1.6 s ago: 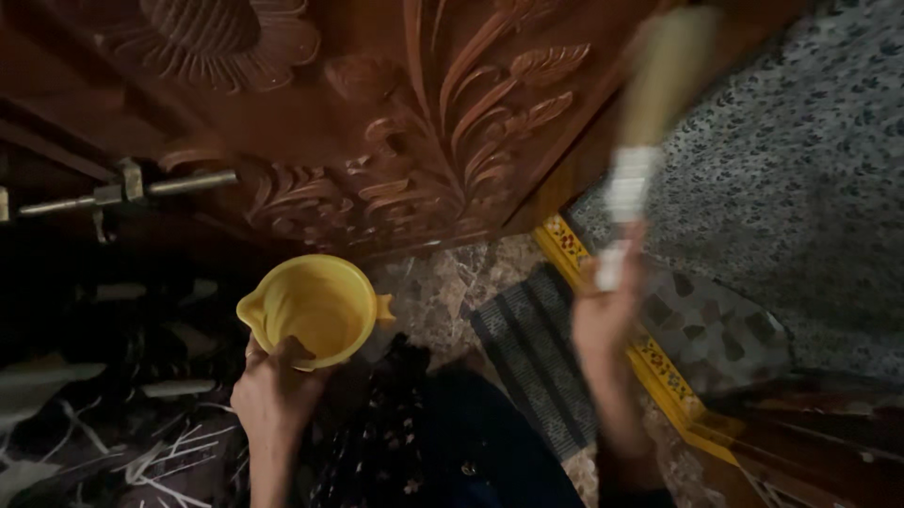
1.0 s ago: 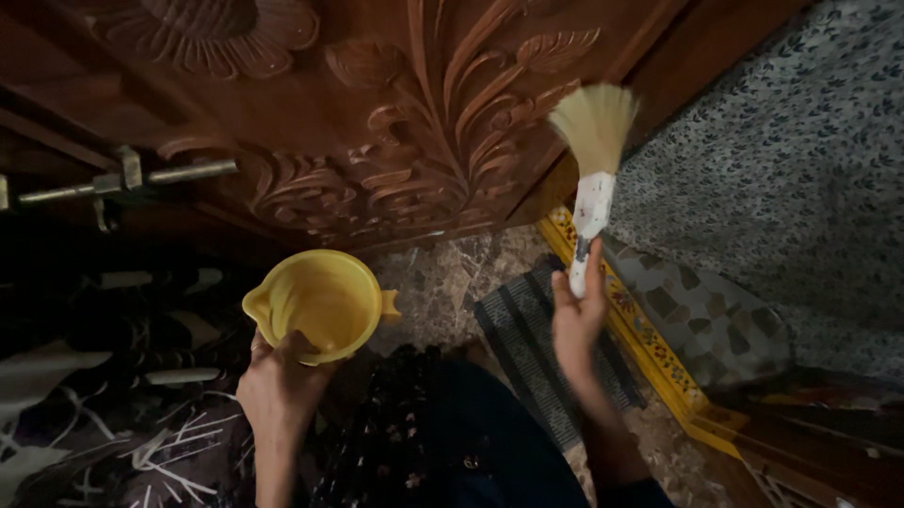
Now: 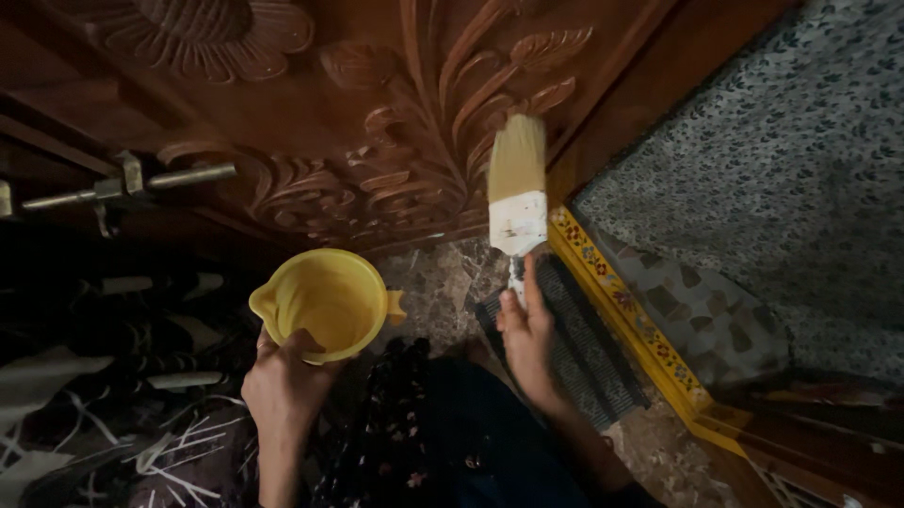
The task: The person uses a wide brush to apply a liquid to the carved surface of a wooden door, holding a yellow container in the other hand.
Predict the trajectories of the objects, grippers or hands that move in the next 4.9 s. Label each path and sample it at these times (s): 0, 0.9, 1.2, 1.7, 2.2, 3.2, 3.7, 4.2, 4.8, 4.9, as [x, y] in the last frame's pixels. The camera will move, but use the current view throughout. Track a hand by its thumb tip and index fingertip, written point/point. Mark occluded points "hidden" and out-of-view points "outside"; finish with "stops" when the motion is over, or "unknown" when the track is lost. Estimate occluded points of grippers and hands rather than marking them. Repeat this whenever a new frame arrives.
yellow plastic mug with spout: [326, 305] [328, 307] [335, 311] [330, 308] [329, 310] [322, 316] stops
wide white-handled paintbrush: [517, 214] [575, 171] [488, 224] [558, 189] [590, 197] [454, 250] [484, 242] [585, 228] [518, 215] [551, 204]
left hand: [347, 352]/[312, 347] [349, 353]/[318, 352] [352, 356]/[321, 352] [350, 358]/[316, 352] [353, 358]/[314, 346] [346, 363]/[306, 355] [347, 362]/[300, 352] [336, 368]/[304, 365] stops
right hand: [507, 299]/[533, 261] [549, 267]/[577, 230] [501, 293]/[509, 263] [530, 275]/[561, 238] [565, 270]/[594, 240] [474, 306]/[480, 277] [503, 303]/[515, 265] [553, 288]/[579, 265] [514, 265]/[529, 238] [532, 276]/[550, 244]

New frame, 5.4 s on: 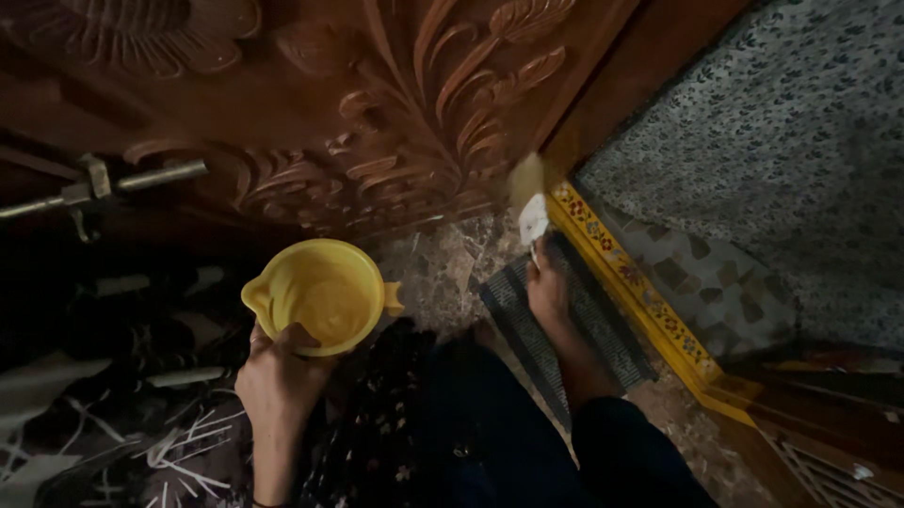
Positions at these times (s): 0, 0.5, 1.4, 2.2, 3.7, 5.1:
yellow plastic mug with spout: [321, 296] [321, 301] [310, 310] [317, 313] [328, 314] [281, 320]
wide white-handled paintbrush: [533, 214] [477, 237] [480, 222] [485, 214] [433, 260] [509, 234]
left hand: [338, 342]/[305, 339] [346, 350]/[307, 349] [338, 357]/[293, 354] [344, 360]/[300, 355] [339, 366]/[318, 356] [310, 362]/[264, 364]
right hand: [529, 255]/[546, 230] [489, 283]/[493, 254] [506, 271]/[506, 238] [499, 265]/[507, 237] [451, 269]/[451, 282] [502, 266]/[510, 250]

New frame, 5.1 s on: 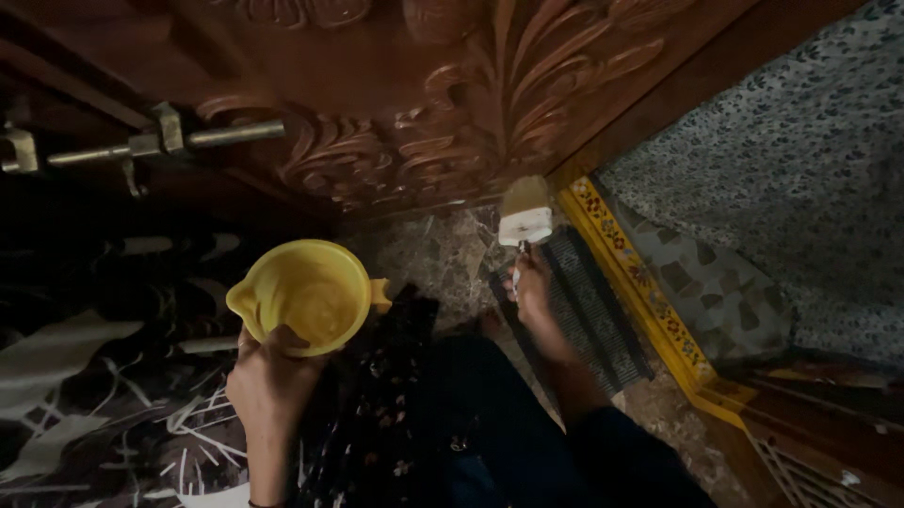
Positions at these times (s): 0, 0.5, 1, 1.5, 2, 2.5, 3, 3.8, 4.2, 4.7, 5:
yellow plastic mug with spout: [308, 296] [299, 299] [276, 308] [274, 305] [258, 309] [266, 308] [271, 306] [288, 308] [296, 308] [280, 320] [294, 313]
wide white-handled paintbrush: [525, 226] [410, 216] [457, 189] [474, 207] [383, 219] [525, 210] [473, 216] [539, 197] [390, 205] [411, 202] [370, 238]
left hand: [337, 341]/[289, 340] [331, 343]/[281, 340] [306, 354]/[264, 342] [304, 353]/[261, 350] [290, 357]/[243, 335] [294, 359]/[253, 345] [299, 364]/[259, 341] [320, 355]/[274, 347] [326, 354]/[285, 351] [311, 362]/[267, 350] [328, 356]/[286, 356]
right hand: [518, 257]/[524, 242] [440, 288]/[443, 251] [457, 266]/[480, 224] [470, 287]/[481, 248] [418, 292]/[415, 253] [524, 262]/[518, 248] [482, 276]/[480, 245] [532, 261]/[547, 228] [426, 280]/[423, 243] [417, 278]/[432, 234] [426, 293]/[412, 250]

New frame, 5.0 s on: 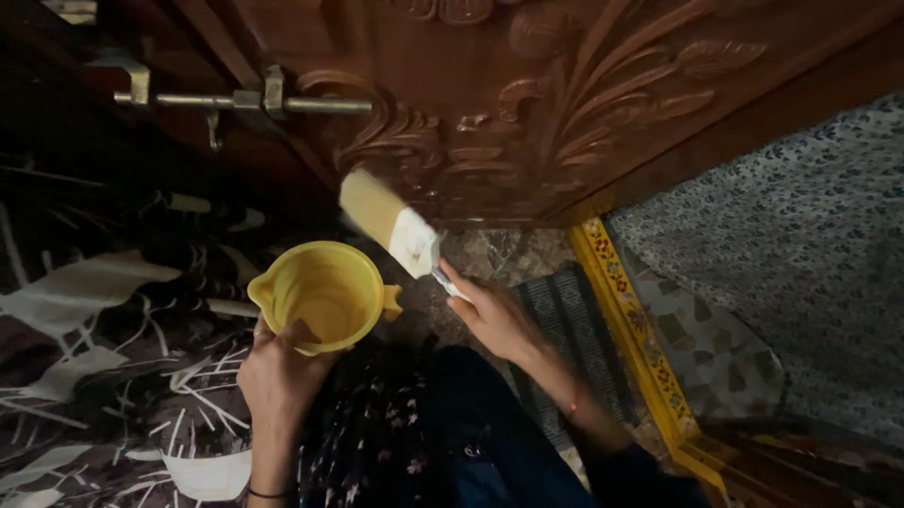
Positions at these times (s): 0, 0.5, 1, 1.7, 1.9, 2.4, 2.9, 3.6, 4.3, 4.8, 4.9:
yellow plastic mug with spout: [325, 296] [326, 291] [310, 301] [309, 302] [313, 297] [310, 301] [306, 302] [315, 298] [302, 299] [318, 297] [316, 300]
wide white-handled paintbrush: [411, 240] [416, 222] [491, 210] [453, 176] [446, 195] [385, 237] [426, 178] [457, 213] [486, 193] [448, 238] [485, 230]
left hand: [348, 345]/[308, 337] [344, 341]/[309, 333] [336, 347]/[295, 335] [338, 349]/[290, 334] [334, 348]/[296, 332] [331, 349]/[298, 344] [333, 349]/[296, 343] [338, 347]/[299, 332] [328, 346]/[291, 341] [345, 348]/[306, 342] [343, 347]/[298, 332]
right hand: [454, 304]/[448, 260] [436, 287]/[439, 240] [483, 289]/[511, 257] [478, 272]/[488, 226] [472, 283]/[482, 243] [412, 289]/[411, 254] [481, 276]/[482, 227] [485, 292]/[497, 252] [498, 270]/[510, 232] [463, 294]/[468, 259] [479, 290]/[494, 254]

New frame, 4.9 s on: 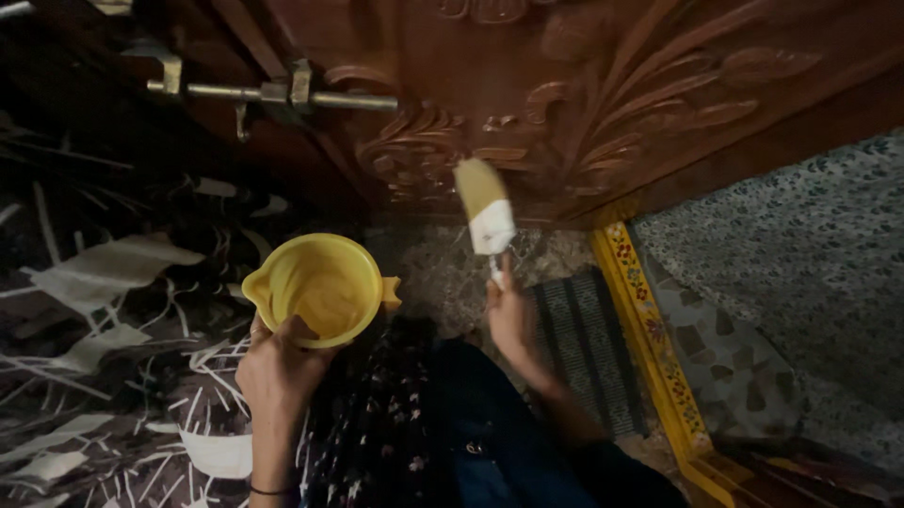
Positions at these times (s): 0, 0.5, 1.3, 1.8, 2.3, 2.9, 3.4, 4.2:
yellow plastic mug with spout: [321, 289] [318, 297] [298, 308] [303, 288] [298, 287] [321, 278] [316, 286] [304, 291]
wide white-handled paintbrush: [492, 226] [370, 214] [396, 204] [409, 205] [444, 227] [469, 230] stops
left hand: [345, 337]/[301, 320] [334, 343]/[306, 337] [322, 358]/[286, 347] [325, 332]/[292, 324] [324, 336]/[281, 322] [340, 324]/[304, 316] [337, 330]/[297, 321] [333, 336]/[288, 332]
right hand: [483, 286]/[500, 251] [398, 278]/[407, 235] [423, 260]/[424, 222] [438, 264]/[436, 227] [448, 297]/[461, 261] [463, 295]/[483, 257] [471, 303]/[484, 254] [482, 298]/[485, 243]

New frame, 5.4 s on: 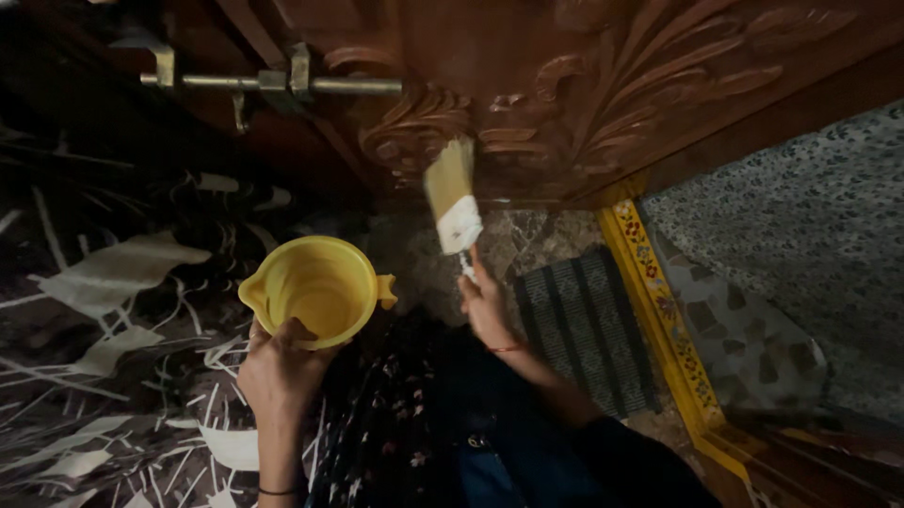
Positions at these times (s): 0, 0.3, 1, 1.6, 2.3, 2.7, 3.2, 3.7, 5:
yellow plastic mug with spout: [318, 291] [312, 291] [293, 300] [300, 302] [300, 306] [300, 303] [297, 302] [301, 299] [299, 292]
wide white-handled paintbrush: [458, 222] [451, 222] [446, 210] [413, 225] [438, 211] [426, 215] [436, 209] [442, 217] [487, 229]
left hand: [346, 337]/[301, 325] [339, 333]/[295, 327] [318, 349]/[285, 343] [330, 346]/[285, 337] [326, 351]/[292, 349] [328, 345]/[290, 344] [321, 345]/[288, 342] [327, 345]/[285, 330] [326, 342]/[286, 337]
right hand: [459, 277]/[473, 241] [451, 271]/[461, 243] [448, 269]/[458, 236] [427, 284]/[431, 249] [450, 269]/[455, 232] [459, 271]/[448, 234] [467, 270]/[455, 229] [475, 275]/[463, 232] [489, 297]/[506, 264]

